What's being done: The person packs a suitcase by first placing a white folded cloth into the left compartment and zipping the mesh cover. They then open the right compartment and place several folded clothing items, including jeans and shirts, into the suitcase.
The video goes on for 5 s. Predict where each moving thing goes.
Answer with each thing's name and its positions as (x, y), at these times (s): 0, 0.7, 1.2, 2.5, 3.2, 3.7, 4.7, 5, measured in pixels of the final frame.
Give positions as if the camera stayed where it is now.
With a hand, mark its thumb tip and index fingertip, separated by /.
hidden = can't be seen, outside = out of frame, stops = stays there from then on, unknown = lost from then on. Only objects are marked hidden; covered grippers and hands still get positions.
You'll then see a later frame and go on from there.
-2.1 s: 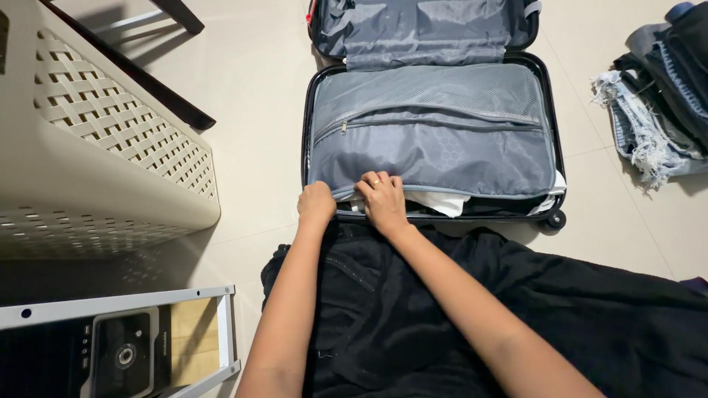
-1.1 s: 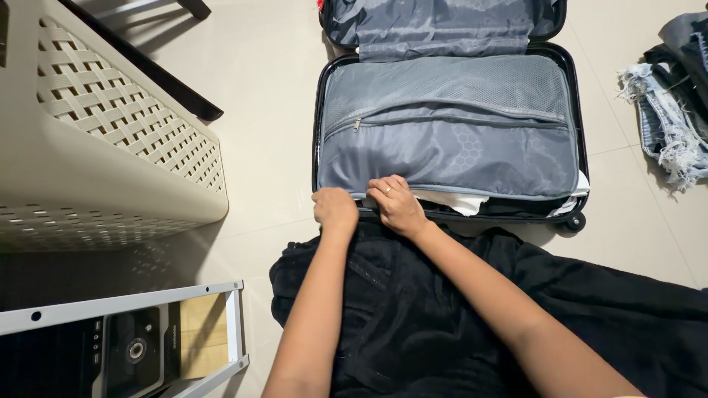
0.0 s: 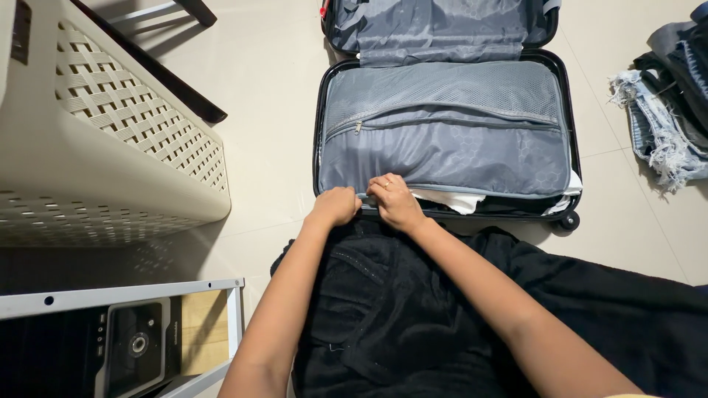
left hand: (356, 200)/(348, 203) (442, 226)/(441, 205) (432, 226)/(429, 214) (357, 203)/(344, 201) (414, 203)/(403, 204) (505, 213)/(527, 196) (422, 205)/(406, 197) (418, 198)/(391, 192)
right hand: (377, 197)/(370, 193) (447, 195)/(437, 181) (441, 200)/(434, 191) (415, 201)/(407, 191) (456, 199)/(451, 179) (544, 193)/(532, 182) (526, 188)/(536, 185) (533, 192)/(547, 175)

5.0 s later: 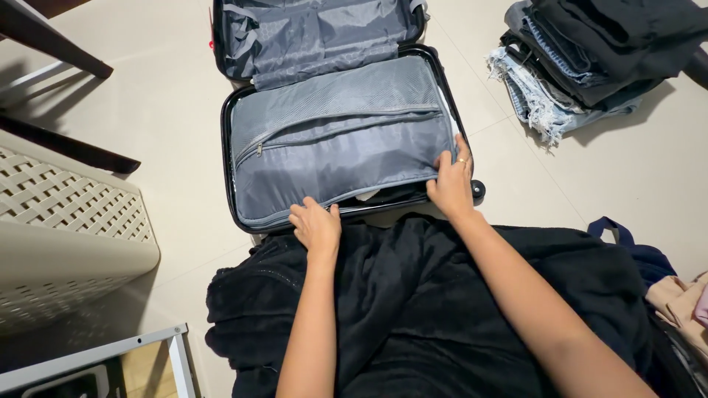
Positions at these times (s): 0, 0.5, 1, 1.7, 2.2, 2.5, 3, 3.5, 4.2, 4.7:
left hand: (336, 206)/(311, 206) (335, 208)/(312, 211) (332, 210)/(322, 212) (330, 216)/(318, 217) (369, 209)/(359, 215) (377, 203)/(366, 200) (426, 192)/(447, 187) (427, 184)/(444, 168) (390, 189)/(390, 187) (371, 198)/(361, 198)
right hand: (433, 176)/(439, 159) (393, 196)/(380, 184) (371, 201)/(374, 191) (386, 205)/(368, 200) (387, 204)/(382, 191) (403, 196)/(397, 179) (456, 187)/(464, 191) (450, 191)/(467, 188) (415, 201)/(425, 190) (416, 196)/(401, 187)

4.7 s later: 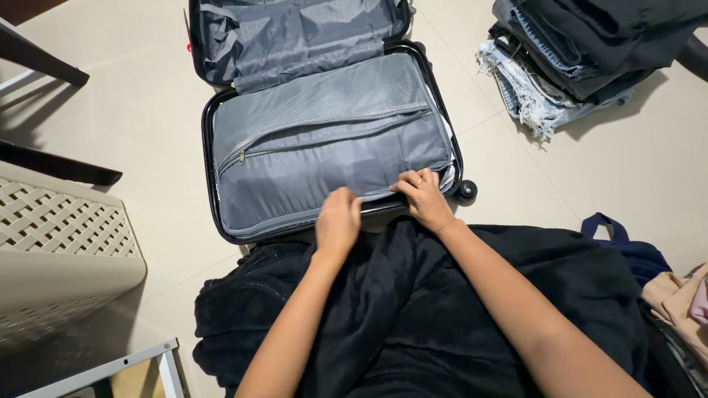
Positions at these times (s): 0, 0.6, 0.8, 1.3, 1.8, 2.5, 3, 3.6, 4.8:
black hard-shell suitcase with gray lining: (325, 119) (327, 125) (326, 125) (324, 126) (325, 124) (320, 122) (315, 126) (303, 121) (310, 119)
left hand: (362, 200)/(352, 199) (357, 207)/(345, 212) (360, 200)/(345, 206) (355, 208)/(345, 206) (353, 201)/(339, 208) (361, 207)/(352, 210) (449, 180)/(439, 187) (339, 239)/(350, 227) (406, 169)/(406, 150)
right hand: (409, 194)/(393, 187) (403, 192)/(394, 187) (392, 197)/(391, 187) (371, 203)/(376, 182) (394, 196)/(385, 192) (392, 198)/(386, 193) (462, 155)/(469, 153) (419, 194)/(425, 211) (407, 214)/(419, 238)

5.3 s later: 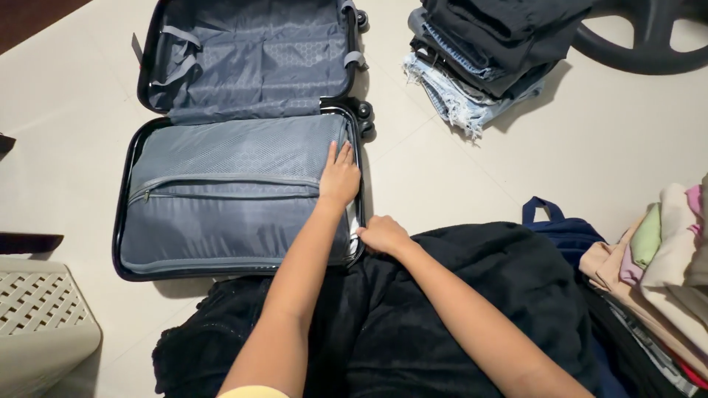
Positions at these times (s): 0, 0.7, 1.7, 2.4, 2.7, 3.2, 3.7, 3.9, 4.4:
black hard-shell suitcase with gray lining: (246, 149) (236, 155) (242, 151) (232, 152) (234, 150) (236, 150) (231, 147) (236, 144) (240, 148)
left hand: (352, 171)/(350, 159) (339, 256)/(341, 255) (352, 244)/(356, 237) (342, 220)/(328, 218) (343, 218)/(339, 213) (349, 222)/(339, 233) (305, 204)/(298, 191) (301, 185)/(295, 183) (151, 186)/(129, 183)
right hand: (356, 230)/(369, 241) (346, 221)/(336, 202) (352, 189)/(350, 188) (346, 243)/(351, 233) (342, 252)/(352, 227) (337, 266)/(341, 237) (337, 200)/(349, 194) (331, 180)/(346, 183) (338, 169)/(349, 176)

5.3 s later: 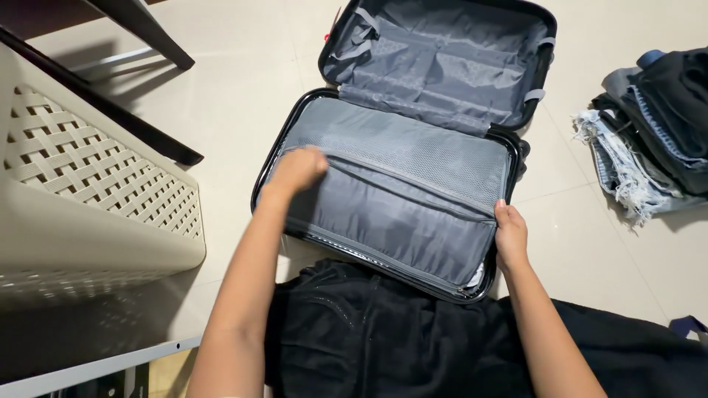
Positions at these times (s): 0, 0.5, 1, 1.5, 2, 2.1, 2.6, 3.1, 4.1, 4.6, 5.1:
black hard-shell suitcase with gray lining: (409, 149) (400, 146) (395, 138) (398, 142) (400, 144) (399, 144) (394, 144) (399, 145) (392, 137) (402, 139) (393, 140)
left hand: (321, 159)/(314, 164) (488, 226)/(479, 218) (479, 248)/(475, 250) (473, 250)/(474, 246) (464, 285)/(469, 282) (462, 287)/(471, 285) (480, 277)/(485, 269) (484, 221)/(493, 207) (522, 214)/(504, 208) (528, 211)/(508, 207) (525, 206)/(511, 202)
right hand: (500, 202)/(487, 210) (490, 202)/(492, 210) (489, 200)/(497, 209) (477, 201)/(495, 207) (479, 201)/(494, 204) (479, 201)/(493, 203) (480, 203)/(493, 207) (489, 216)/(506, 200) (481, 237)/(487, 224) (474, 277)/(482, 267) (493, 251)/(496, 244)

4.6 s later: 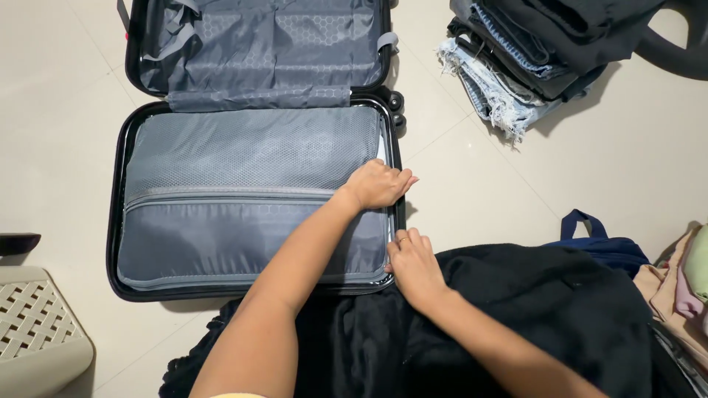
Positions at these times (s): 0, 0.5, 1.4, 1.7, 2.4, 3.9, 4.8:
left hand: (415, 182)/(397, 183) (410, 179)/(397, 178) (372, 171)/(372, 169) (364, 164)/(373, 148) (342, 144)/(340, 119) (219, 191)/(187, 167) (212, 229)/(171, 220)
right hand: (387, 268)/(391, 256) (396, 236)/(395, 228) (381, 194)/(385, 186) (382, 185)/(386, 180) (359, 122)/(357, 110) (237, 203)/(231, 165) (374, 186)/(397, 167)

